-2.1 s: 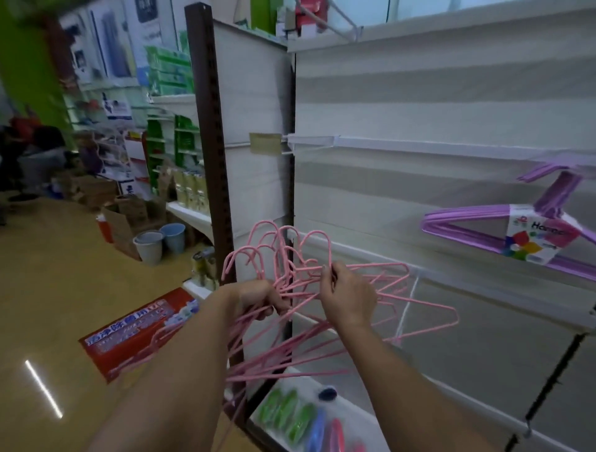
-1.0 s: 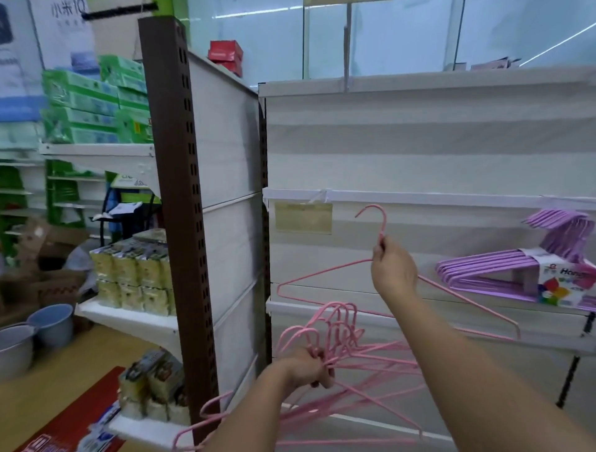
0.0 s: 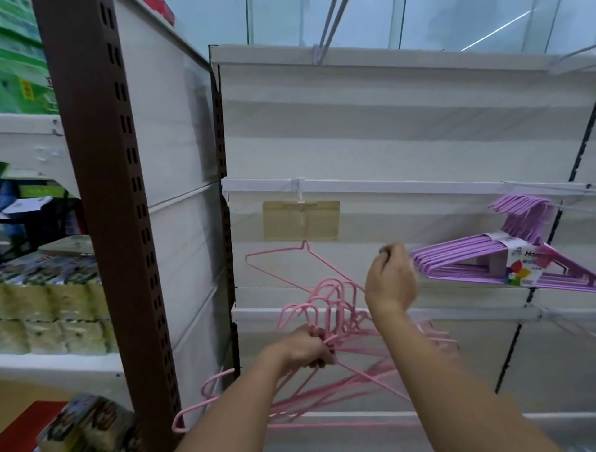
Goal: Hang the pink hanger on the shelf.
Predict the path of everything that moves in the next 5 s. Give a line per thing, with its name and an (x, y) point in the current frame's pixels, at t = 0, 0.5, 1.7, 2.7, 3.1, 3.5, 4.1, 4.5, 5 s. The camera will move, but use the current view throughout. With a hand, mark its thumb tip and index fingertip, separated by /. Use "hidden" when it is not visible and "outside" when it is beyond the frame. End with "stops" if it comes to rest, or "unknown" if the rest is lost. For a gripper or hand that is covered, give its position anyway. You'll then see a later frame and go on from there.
bunch of pink hangers: (326, 363) (339, 373) (365, 389) (368, 396) (351, 426) outside (346, 444) (326, 435) (335, 414)
pink hanger: hidden hidden hidden hidden hidden hidden hidden (358, 371) (387, 422)
left hand: (331, 360)/(334, 355) (344, 367)/(343, 366) (366, 394)/(375, 385) (375, 362)/(375, 383) (341, 347)/(370, 373) (339, 402)/(366, 414) (376, 429)/(396, 437) (337, 396)/(343, 411) (340, 372)/(353, 383)
right hand: (387, 253)/(382, 254) (349, 375)/(352, 367) (381, 345)/(392, 318) (411, 378)/(403, 367) (381, 422)/(371, 402) (378, 445)/outside (364, 417)/(359, 424) (401, 373)/(403, 387) (376, 406)/(369, 410)

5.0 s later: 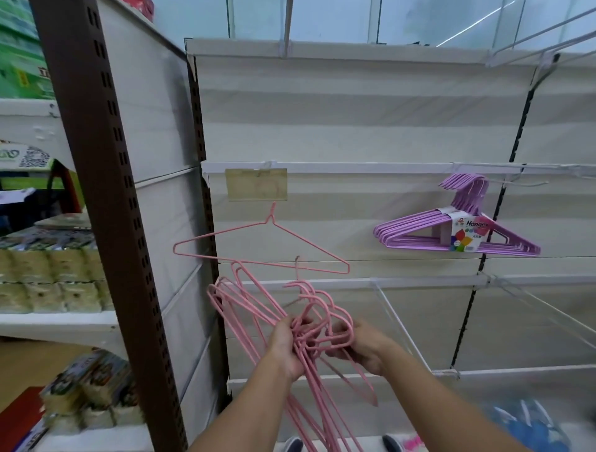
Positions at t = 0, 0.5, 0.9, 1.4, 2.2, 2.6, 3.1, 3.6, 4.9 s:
bunch of pink hangers: (298, 349) (288, 382) (290, 383) (276, 364) (286, 325) (278, 318) (289, 335) (291, 353) (267, 364)
pink hanger: (331, 340) (326, 387) (317, 393) (331, 330) (280, 246) (290, 245) (279, 256) stops
left hand: (303, 318)/(313, 324) (298, 344)/(309, 356) (310, 362)/(303, 369) (292, 324)/(298, 339) (287, 302)/(298, 300) (281, 295)/(295, 296) (277, 311)/(298, 306) (275, 323)/(299, 319) (257, 333)/(274, 335)
right hand: (332, 342)/(325, 343) (331, 324)/(321, 326) (316, 328)/(311, 323) (326, 278)/(337, 298) (293, 213)/(281, 220) (294, 221)/(286, 223) (345, 301)/(338, 299) (311, 353)/(310, 373) (306, 297)/(303, 309)

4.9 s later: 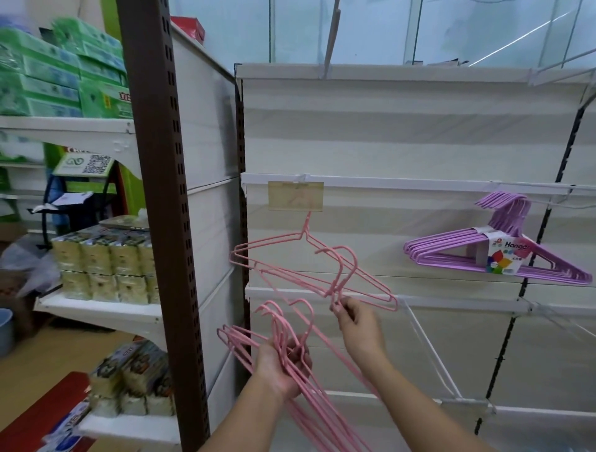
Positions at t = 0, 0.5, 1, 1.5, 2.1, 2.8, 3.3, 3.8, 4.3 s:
bunch of pink hangers: (293, 368) (299, 350) (287, 336) (288, 322) (294, 324) (296, 337) (292, 340) (302, 329) (298, 326)
pair of pink hangers: (331, 317) (319, 275) (311, 270) (320, 255) (300, 259) hidden hidden hidden hidden
pink hanger: hidden hidden hidden hidden hidden (321, 282) (317, 261) (314, 264) (306, 259)
left hand: (286, 337)/(302, 341) (296, 318)/(312, 323) (287, 311)/(301, 310) (283, 293)/(297, 292) (287, 293)/(302, 288) (289, 308)/(297, 305) (287, 308)/(295, 309) (295, 294)/(307, 295) (295, 291)/(317, 289)
right hand: (334, 307)/(331, 318) (343, 246)/(338, 252) (313, 240)/(308, 250) (323, 233)/(324, 240) (315, 297)/(316, 312) (348, 275)/(344, 278) (344, 235)/(338, 240) (331, 240)/(328, 241) (318, 319)/(319, 330)

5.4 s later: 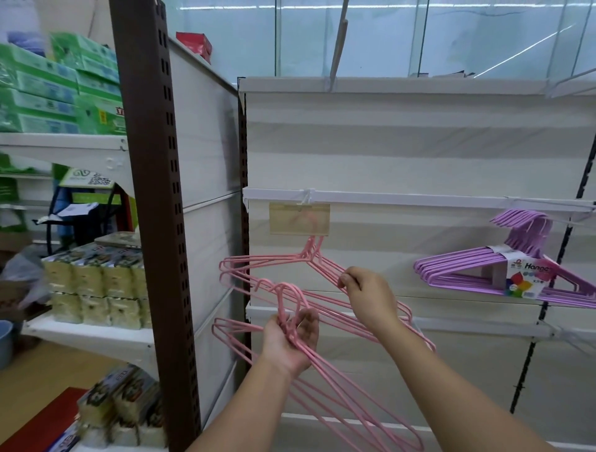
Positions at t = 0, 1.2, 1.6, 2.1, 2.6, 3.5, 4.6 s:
bunch of pink hangers: (303, 363) (304, 349) (303, 352) (303, 336) (303, 345) (264, 407) outside
pink hanger: (321, 291) (304, 287) hidden hidden hidden hidden hidden
pink hanger: hidden (327, 358) (336, 316) (317, 294) (312, 291) hidden hidden
pink hanger: hidden hidden hidden hidden hidden (339, 377) outside
left hand: (285, 310)/(311, 312) (318, 324)/(322, 327) (304, 323)/(316, 328) (307, 309)/(320, 317) (316, 322)/(321, 323) (268, 382)/(286, 376) outside
right hand: (347, 274)/(339, 286) (327, 337)/(321, 339) (365, 300)/(360, 306) (344, 265)/(338, 270) (325, 315)/(330, 330) (337, 353)/(332, 360) (302, 420)/(300, 426)

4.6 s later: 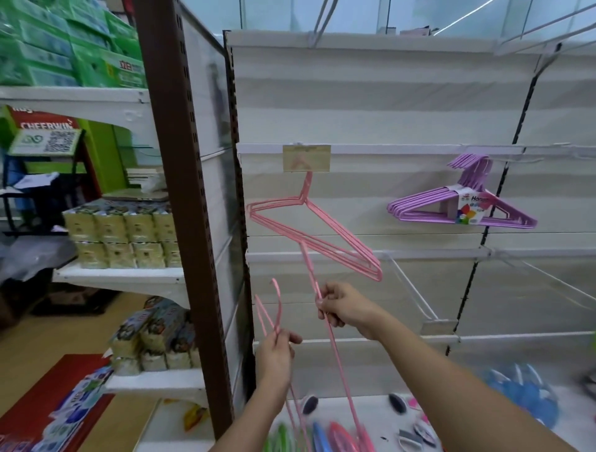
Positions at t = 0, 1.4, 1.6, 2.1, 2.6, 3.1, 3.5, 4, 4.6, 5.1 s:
bunch of pink hangers: (279, 359) (264, 376) (272, 377) (309, 347) (337, 299) (353, 251) (332, 225) (310, 225) (310, 222) (309, 220)
pink hanger: (331, 331) (324, 403) (331, 399) (335, 363) (365, 302) (369, 252) (342, 224) (314, 226) (314, 222) (310, 218)
left hand: (282, 335)/(300, 343) (263, 347)/(267, 343) (278, 342)/(280, 333) (323, 325)/(334, 325) (365, 248)/(330, 240) (363, 217)/(349, 215) (319, 192)/(318, 184) (288, 204)/(287, 198) (302, 200)/(293, 190) (305, 197)/(298, 194)
right hand: (320, 303)/(321, 303) (303, 386)/(315, 361) (344, 373)/(334, 385) (340, 340)/(341, 356) (375, 288)/(363, 279) (379, 234)/(372, 234) (352, 200)/(347, 203) (324, 204)/(319, 198) (315, 197)/(322, 188) (312, 202)/(315, 195)

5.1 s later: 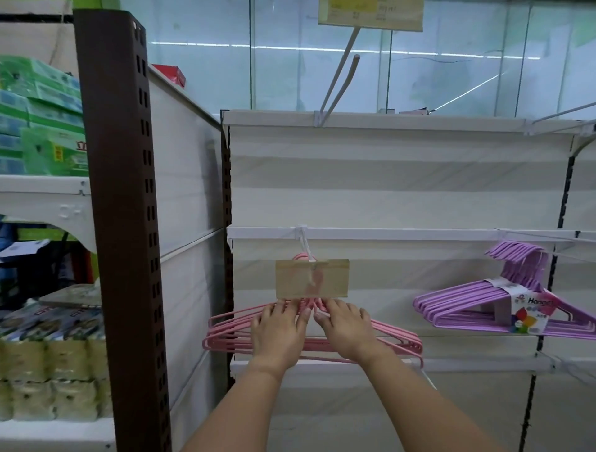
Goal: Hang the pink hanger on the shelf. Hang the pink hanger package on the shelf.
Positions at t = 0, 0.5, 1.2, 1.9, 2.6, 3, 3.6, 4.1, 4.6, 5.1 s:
bunch of pink hangers: (312, 331) (310, 343) (304, 345) (420, 374) hidden hidden hidden hidden hidden hidden
pink hanger: (314, 334) (311, 348) (305, 353) hidden hidden hidden hidden hidden hidden hidden
left hand: (306, 306)/(298, 296) (301, 310)/(289, 295) (343, 355)/(347, 336) outside unknown
right hand: (316, 311)/(320, 297) (317, 313)/(325, 299) (386, 367)/(389, 343) outside unknown

